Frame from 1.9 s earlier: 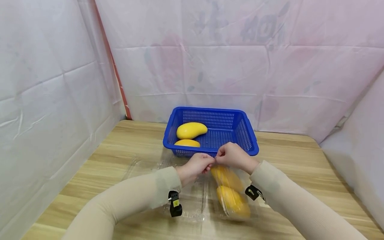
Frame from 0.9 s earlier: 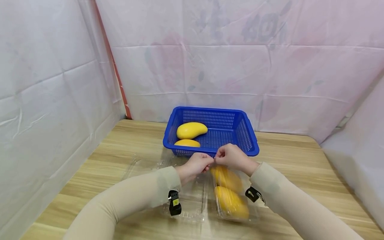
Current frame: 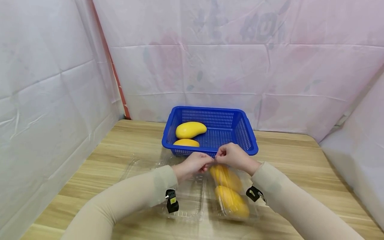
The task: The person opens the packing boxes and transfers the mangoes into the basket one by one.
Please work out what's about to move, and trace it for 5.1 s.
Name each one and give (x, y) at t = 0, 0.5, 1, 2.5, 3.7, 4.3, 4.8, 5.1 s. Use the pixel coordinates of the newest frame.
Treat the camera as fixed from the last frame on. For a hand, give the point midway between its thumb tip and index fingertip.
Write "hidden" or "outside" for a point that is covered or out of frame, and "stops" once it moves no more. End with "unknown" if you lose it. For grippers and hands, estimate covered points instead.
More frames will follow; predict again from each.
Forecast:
clear plastic clamshell box: (232, 191) (233, 189) (234, 187) (247, 191) (246, 193) stops
left hand: (218, 164) (215, 166) (214, 166) (214, 167) (213, 170) (208, 175) (206, 186) (213, 198)
right hand: (225, 162) (232, 156) (247, 148) (295, 163) (287, 180) (285, 182) (277, 173) (261, 173)

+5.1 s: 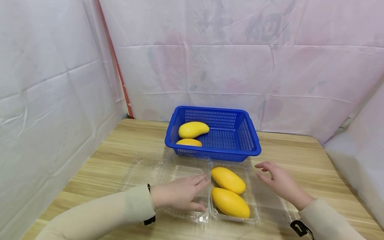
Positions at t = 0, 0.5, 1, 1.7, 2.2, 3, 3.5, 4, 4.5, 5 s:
left hand: (215, 197) (221, 197) (211, 182) (177, 138) (180, 137) stops
right hand: (264, 173) (241, 196) (235, 197) (235, 180) (229, 178) (230, 179) (230, 178) (230, 176) stops

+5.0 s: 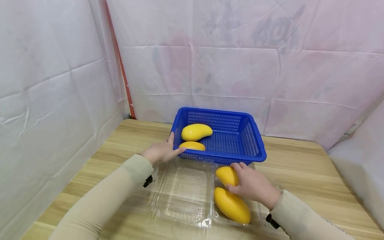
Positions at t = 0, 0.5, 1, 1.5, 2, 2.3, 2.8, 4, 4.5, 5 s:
yellow mango: (232, 179) (232, 179) (233, 179) (232, 179) (231, 178) (231, 178) (230, 176) (231, 174) (231, 171) (231, 170)
right hand: (236, 179) (237, 180) (237, 180) (237, 180) (235, 179) (236, 179) (235, 176) (235, 173) (236, 171) (237, 170)

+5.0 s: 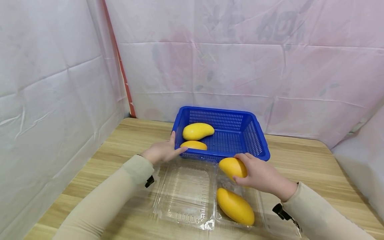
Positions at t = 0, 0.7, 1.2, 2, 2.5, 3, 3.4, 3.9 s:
yellow mango: (235, 170) (235, 167) (237, 163) (238, 158) (240, 157) (241, 152) (239, 145) (238, 140)
right hand: (241, 170) (242, 166) (243, 162) (244, 157) (246, 155) (246, 149) (244, 143) (243, 138)

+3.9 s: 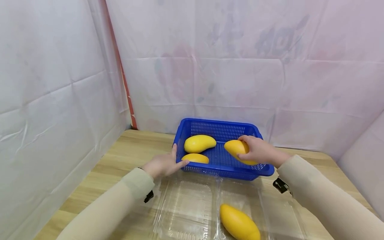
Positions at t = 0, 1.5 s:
right hand: (245, 149) (240, 143)

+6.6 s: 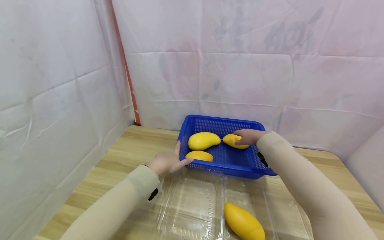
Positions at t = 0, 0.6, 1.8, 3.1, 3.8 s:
right hand: (241, 138) (246, 144) (250, 169) (242, 223) (242, 224)

